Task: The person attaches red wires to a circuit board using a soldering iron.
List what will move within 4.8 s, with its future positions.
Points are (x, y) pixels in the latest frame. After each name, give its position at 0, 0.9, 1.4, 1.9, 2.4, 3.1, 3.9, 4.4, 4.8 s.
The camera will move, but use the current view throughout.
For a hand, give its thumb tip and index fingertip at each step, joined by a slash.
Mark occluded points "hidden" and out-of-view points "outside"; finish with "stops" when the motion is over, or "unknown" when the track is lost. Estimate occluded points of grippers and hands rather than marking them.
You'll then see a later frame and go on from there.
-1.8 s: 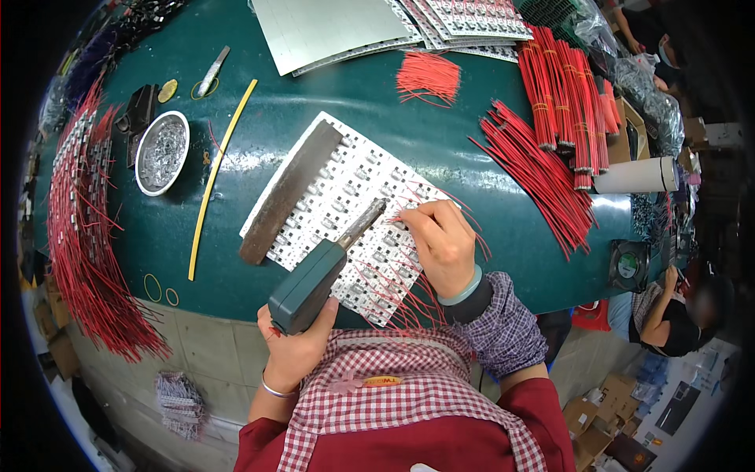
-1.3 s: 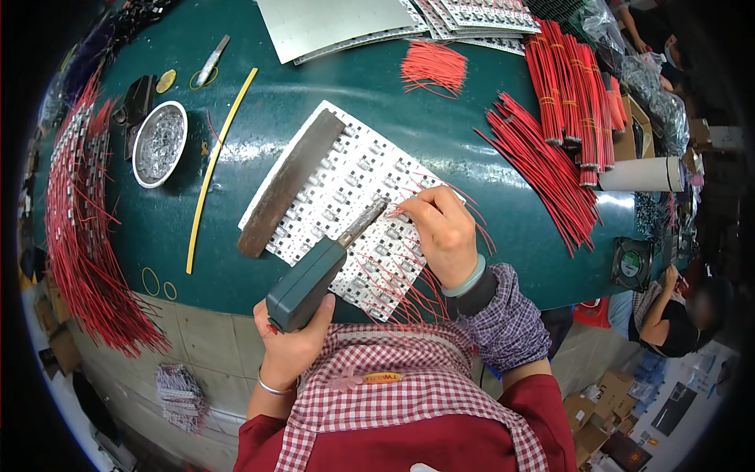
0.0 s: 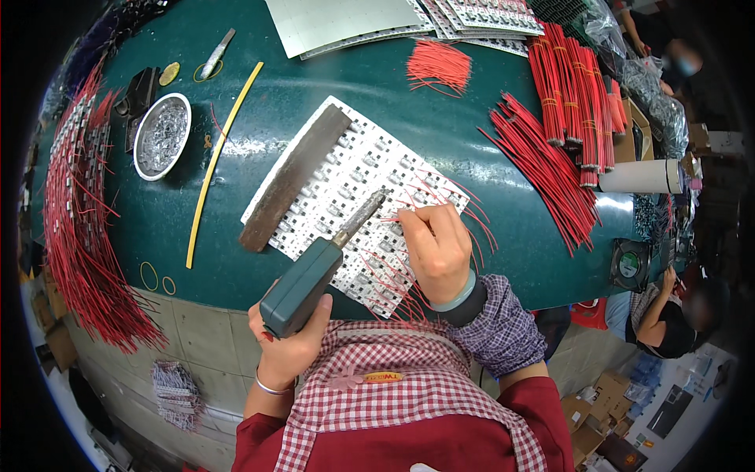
dark green soldering gun: (311, 274) (324, 275) (312, 282) (313, 290) (315, 289) (315, 288) (297, 289) (304, 290) (312, 293)
bunch of short red wires: (395, 217) (391, 218) (390, 219) (388, 223) (388, 222) (388, 221) (388, 222) (386, 229) (383, 227)
left hand: (327, 299)/(317, 294) (328, 298)/(320, 298) (324, 306)/(315, 295) (324, 314)/(314, 302) stops
right hand: (414, 224)/(407, 212) (409, 231)/(404, 210) (409, 228)/(403, 213) (412, 231)/(401, 214) (409, 233)/(401, 215) (409, 231)/(403, 216) (408, 234)/(402, 219) (403, 242)/(394, 230) (399, 243)/(392, 231)

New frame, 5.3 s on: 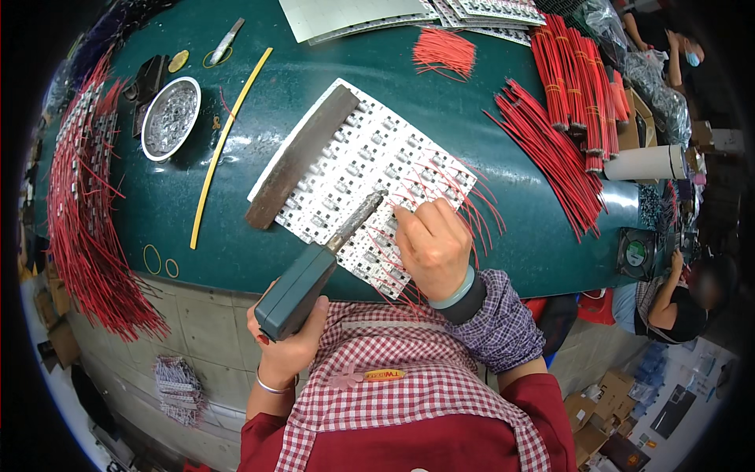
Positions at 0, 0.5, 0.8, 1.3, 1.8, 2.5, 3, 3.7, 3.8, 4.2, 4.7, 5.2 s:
dark green soldering gun: (306, 278) (303, 282) (309, 285) (303, 290) (282, 279) (260, 255) (278, 255) (285, 270) (278, 278) (286, 281) (300, 293) (307, 289)
bunch of short red wires: hidden hidden hidden hidden hidden hidden (432, 49) (436, 85) (441, 103) (389, 220) (378, 227) (379, 226)
left hand: (321, 298)/(311, 288) (320, 305)/(309, 294) (320, 306)/(310, 297) (319, 312)/(311, 300) (309, 303)/(293, 280) (285, 276)/(262, 255) (300, 277)/(283, 258) (309, 293)/(291, 269) (306, 299)/(285, 272) (308, 309)/(290, 279) (313, 311)/(303, 296) (313, 309)/(307, 301)
right hand: (408, 224)/(400, 210) (404, 226)/(402, 215) (403, 225)/(403, 215) (402, 226)/(401, 217) (422, 210)/(416, 202) (429, 64)/(430, 64) (441, 55)/(439, 51) (441, 106)/(444, 104) (453, 113)/(450, 107) (409, 237)/(401, 221) (397, 243)/(390, 223) (398, 240)/(388, 222)

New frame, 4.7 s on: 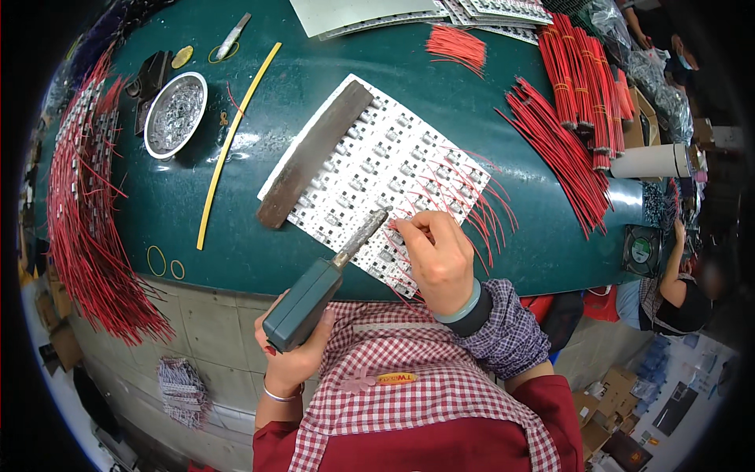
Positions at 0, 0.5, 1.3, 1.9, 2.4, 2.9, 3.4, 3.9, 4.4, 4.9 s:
dark green soldering gun: (313, 293) (319, 288) (322, 291) (299, 299) (302, 308) (306, 317) (305, 323) (302, 327) (298, 328) (310, 324)
bunch of short red wires: (393, 224) (393, 223) (392, 224) (391, 225) (389, 232) (380, 243) (378, 246) (380, 246) (376, 254) (374, 252)
left hand: (327, 311)/(316, 296) (326, 309)/(321, 301) (327, 311)/(320, 305) (323, 319)/(308, 293) (320, 323)/(309, 309) (319, 333)/(308, 318) (317, 340)/(309, 327) (316, 342)/(310, 333) (313, 345)/(302, 331) (318, 343)/(311, 331)
right hand: (411, 241)/(405, 221) (412, 237)/(403, 219) (407, 237)/(405, 220) (407, 236)/(405, 224) (411, 245)/(401, 230) (401, 257)/(389, 241) (405, 255)/(390, 243) (406, 254)/(390, 242) (398, 261)/(389, 249) (390, 266)/(381, 252)

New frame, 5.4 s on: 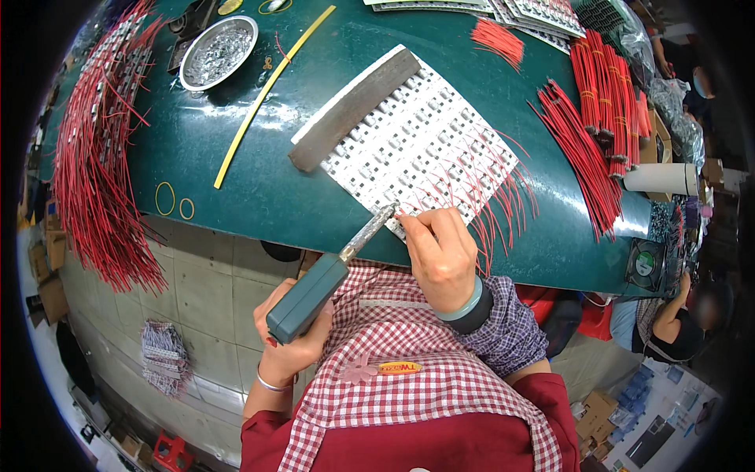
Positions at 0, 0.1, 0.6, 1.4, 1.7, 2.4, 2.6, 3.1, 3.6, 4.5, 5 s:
dark green soldering gun: (319, 286) (313, 288) (305, 289) (317, 294) (309, 300) (310, 299) (313, 298) (312, 302) (305, 301) (288, 288) (299, 286)
bunch of short red wires: (400, 216) (401, 216) (420, 231) (394, 221) (394, 222) (390, 226) (389, 226) (388, 226) (389, 228) (367, 208) (367, 207)
left hand: (325, 308)/(320, 300) (322, 310)/(317, 301) (317, 309)/(311, 293) (323, 316)/(318, 306) (321, 320)/(315, 311) (319, 321)/(313, 309) (320, 322)/(313, 310) (320, 321)/(313, 314) (317, 321)/(309, 308) (308, 305)/(295, 287) (309, 306)/(301, 298)
right hand: (413, 233)/(410, 218) (413, 233)/(410, 218) (434, 242)/(429, 230) (419, 235)/(406, 220) (417, 236)/(406, 221) (403, 240)/(399, 228) (401, 240)/(397, 228) (400, 241)/(397, 228) (403, 243)/(399, 232) (380, 220)/(374, 213) (379, 221)/(372, 215)

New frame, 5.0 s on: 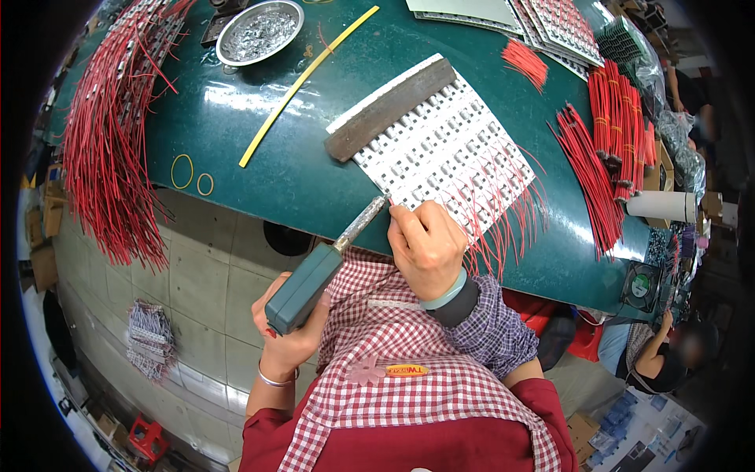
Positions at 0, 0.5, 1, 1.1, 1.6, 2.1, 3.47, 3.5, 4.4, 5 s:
dark green soldering gun: (314, 276) (303, 280) (308, 277) (309, 275) (316, 274) (279, 282) (253, 118) (257, 113) (337, 127) (375, 125)
left hand: (323, 297)/(316, 288) (317, 301)/(311, 290) (320, 299)/(312, 287) (322, 299)/(314, 286) (326, 295)/(317, 290) (311, 298)/(293, 270) (291, 146)/(258, 114) (295, 144)/(262, 111) (370, 165)/(347, 139) (403, 169)/(387, 152)
right hand: (401, 219)/(397, 212) (401, 219)/(397, 211) (415, 211)/(413, 200) (414, 208)/(411, 201) (414, 208)/(412, 198) (418, 205)/(414, 197) (516, 71)/(519, 68) (515, 70)/(518, 67) (504, 100)/(508, 101) (518, 113)/(520, 111)

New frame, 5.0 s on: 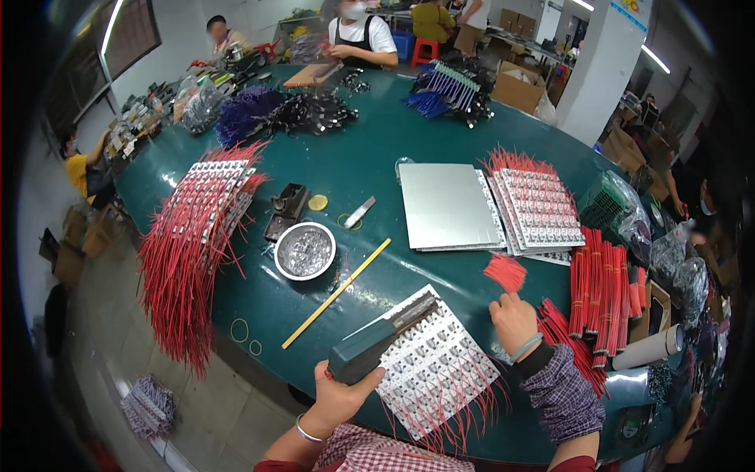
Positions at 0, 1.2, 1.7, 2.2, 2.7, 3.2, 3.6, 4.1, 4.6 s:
dark green soldering gun: (369, 345) (352, 396) (367, 384) (384, 353) (386, 355) (394, 359) stops
bunch of short red wires: hidden hidden hidden (486, 341) (462, 339) (458, 339) (456, 340) stops
left hand: (383, 375)/(375, 362) (370, 422)/(360, 401) (384, 410)/(376, 396) (395, 382)/(387, 351) (394, 381)/(386, 358) (400, 382)/(393, 371) (401, 380)/(395, 372) (392, 386)/(388, 366) (394, 381)/(389, 369)
right hand: (497, 316)/(498, 314) (498, 328)/(501, 327) (503, 327)/(505, 326) (499, 344)/(495, 342) (473, 344)/(469, 337) (472, 346)/(466, 336) (471, 345)/(466, 337) (473, 346)/(467, 335) (463, 352)/(460, 341)

